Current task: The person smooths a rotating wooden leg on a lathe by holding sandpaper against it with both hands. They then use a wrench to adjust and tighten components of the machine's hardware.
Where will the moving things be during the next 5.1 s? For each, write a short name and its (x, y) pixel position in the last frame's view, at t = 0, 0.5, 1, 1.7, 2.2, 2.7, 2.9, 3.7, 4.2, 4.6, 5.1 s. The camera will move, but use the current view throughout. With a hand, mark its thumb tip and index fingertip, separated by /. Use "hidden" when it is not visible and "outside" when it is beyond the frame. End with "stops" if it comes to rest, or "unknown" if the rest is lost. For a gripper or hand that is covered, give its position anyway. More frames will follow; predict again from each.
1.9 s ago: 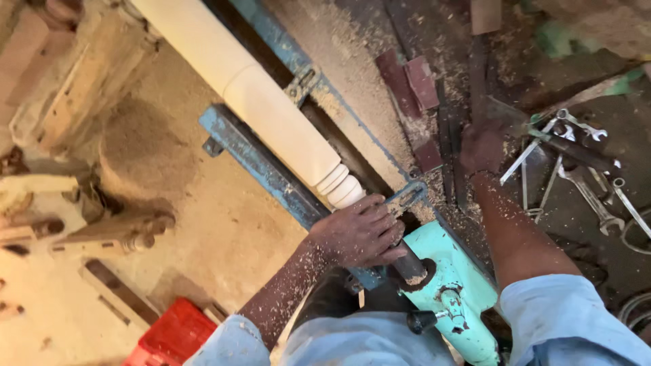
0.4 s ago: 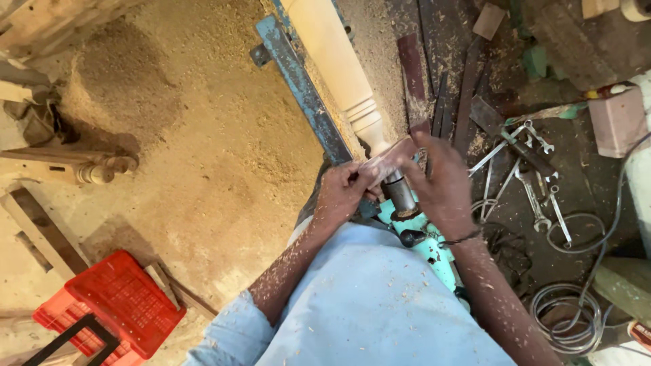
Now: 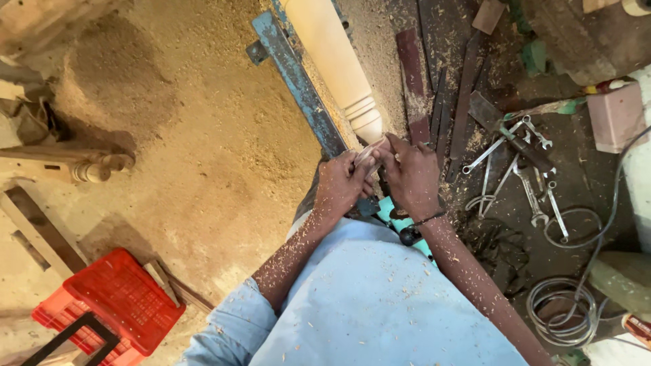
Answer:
folded reddish-brown sandpaper: (370, 155) (376, 154) (373, 152) (395, 108) (400, 140) (390, 137) (389, 137) (387, 137) stops
left hand: (371, 161)/(372, 166) (376, 160)/(371, 167) (373, 156)/(369, 163) (383, 121)/(379, 129) (303, 123)/(300, 120) (324, 134)/(308, 134) (326, 132)/(308, 134) stops
right hand: (376, 149)/(387, 133) (384, 153)/(393, 146) (381, 148)/(388, 137) (413, 108)/(414, 85) (408, 137)/(397, 129) (395, 138)/(382, 132) (397, 137)/(384, 133) (392, 134)/(377, 132) (392, 134)/(379, 134) stops

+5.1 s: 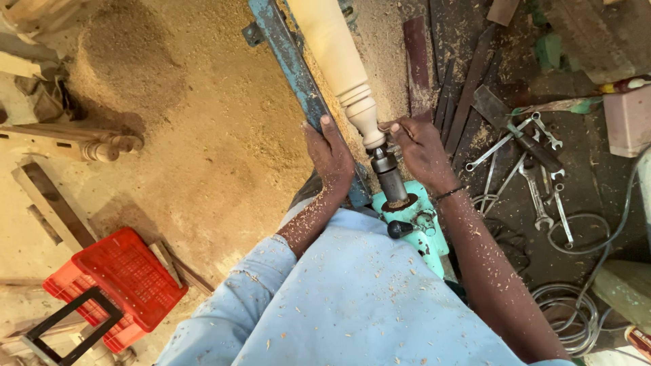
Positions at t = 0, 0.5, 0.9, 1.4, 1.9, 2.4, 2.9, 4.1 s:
folded reddish-brown sandpaper: (390, 127) (388, 128) (381, 105) (378, 103) (381, 104) (378, 104) (374, 94) (370, 88)
right hand: (392, 126)/(384, 129) (390, 127)/(385, 130) (389, 110)/(379, 100) (381, 102)/(370, 96) (381, 106)/(373, 100) (380, 106)/(372, 102) (376, 93)/(367, 89) (373, 90)/(361, 85)

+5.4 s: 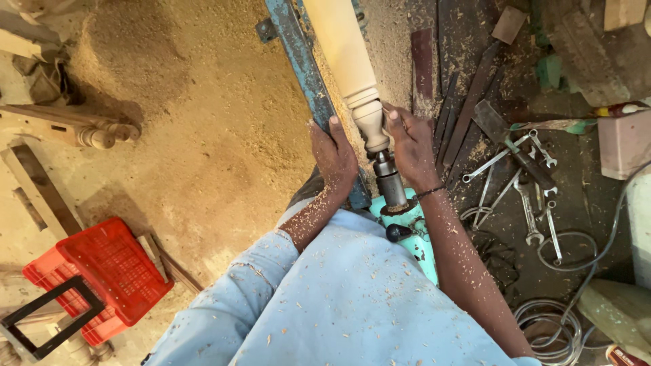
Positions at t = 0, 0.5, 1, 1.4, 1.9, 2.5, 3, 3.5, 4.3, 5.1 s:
folded reddish-brown sandpaper: (389, 110) (389, 109) (395, 109) (394, 128) (391, 128) (393, 114) (388, 96) (388, 110) (391, 124) (379, 91)
right hand: (391, 110)/(384, 104) (392, 109)/(381, 104) (413, 105)/(397, 106) (401, 112)/(395, 117) (396, 112)/(394, 119) (399, 97)/(396, 105) (394, 81)/(391, 103) (390, 96)/(386, 112) (397, 106)/(393, 116) (377, 90)/(379, 80)

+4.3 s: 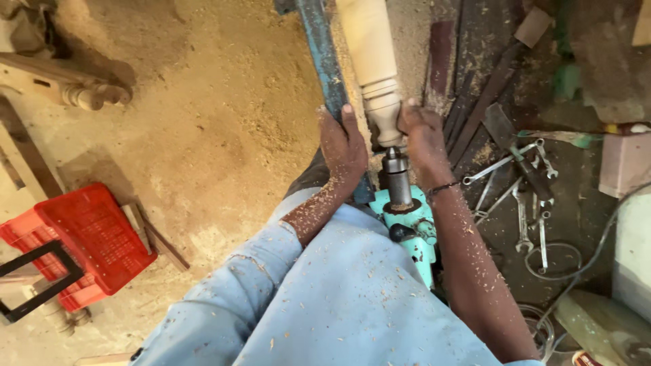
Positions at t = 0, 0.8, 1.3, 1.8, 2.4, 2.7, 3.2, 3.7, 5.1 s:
folded reddish-brown sandpaper: (403, 119) (398, 82) (394, 75) (402, 134) (383, 96) (383, 97) (385, 96) (387, 86) (385, 88)
left hand: (355, 111)/(325, 102) (356, 116)/(333, 104) (352, 109)/(329, 109) (389, 155)/(367, 107) (372, 105)/(372, 92) (372, 109)/(373, 97) (372, 111)/(376, 97) (375, 104)/(380, 91) (367, 110)/(384, 90)
right hand: (412, 101)/(405, 111) (397, 82)/(397, 71) (392, 106)/(396, 81) (430, 133)/(425, 122) (404, 92)/(399, 88) (405, 94)/(399, 89) (412, 94)/(399, 88) (412, 87)/(403, 84) (409, 80)/(400, 75)

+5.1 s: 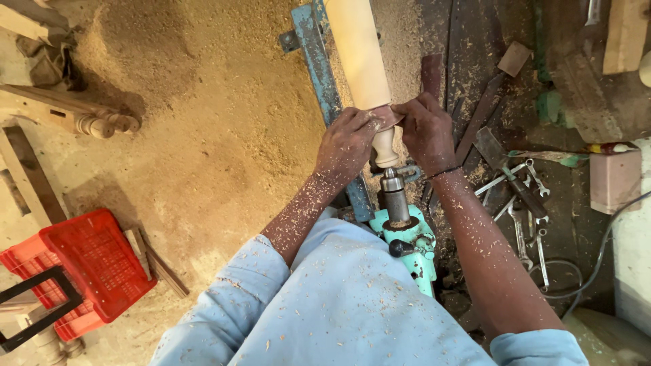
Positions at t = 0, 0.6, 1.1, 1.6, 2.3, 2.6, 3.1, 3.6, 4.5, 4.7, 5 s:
folded reddish-brown sandpaper: (384, 118) (400, 118) (386, 126) (378, 120) (382, 115) (392, 120) (393, 123) (459, 123) (403, 147) (403, 151) (401, 139)
left hand: (368, 137)/(383, 120) (363, 135)/(356, 118) (358, 137)/(349, 118) (371, 130)/(371, 118) (376, 124)/(373, 118) (358, 133)/(355, 115) (359, 131)/(355, 116) (401, 184)/(407, 148) (330, 106)/(304, 108) (334, 105)/(307, 104) (335, 101)/(309, 102)
right hand: (406, 110)/(397, 106) (411, 127)/(400, 117) (399, 127)/(389, 116) (396, 123)/(389, 115) (393, 113)/(395, 116) (405, 124)/(402, 134) (398, 126)/(399, 130) (482, 113)/(469, 110) (401, 123)/(399, 120) (399, 131)/(397, 142) (403, 150)/(400, 140)

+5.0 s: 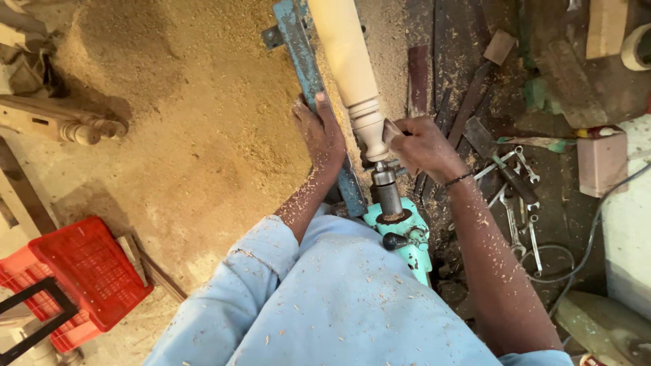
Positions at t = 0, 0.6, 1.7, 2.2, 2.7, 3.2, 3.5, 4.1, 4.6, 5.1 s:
folded reddish-brown sandpaper: (393, 133) (392, 130) (391, 131) (390, 123) (389, 110) (386, 107) (385, 108) (387, 114) (388, 123) (389, 134)
right hand: (395, 144)/(392, 135) (401, 136)/(390, 136) (390, 131)/(380, 129) (390, 126)/(380, 122) (396, 117)/(382, 114) (394, 118)/(382, 123) (393, 117)/(377, 117) (396, 123)/(383, 124) (396, 132)/(384, 136) (394, 139)/(386, 134)

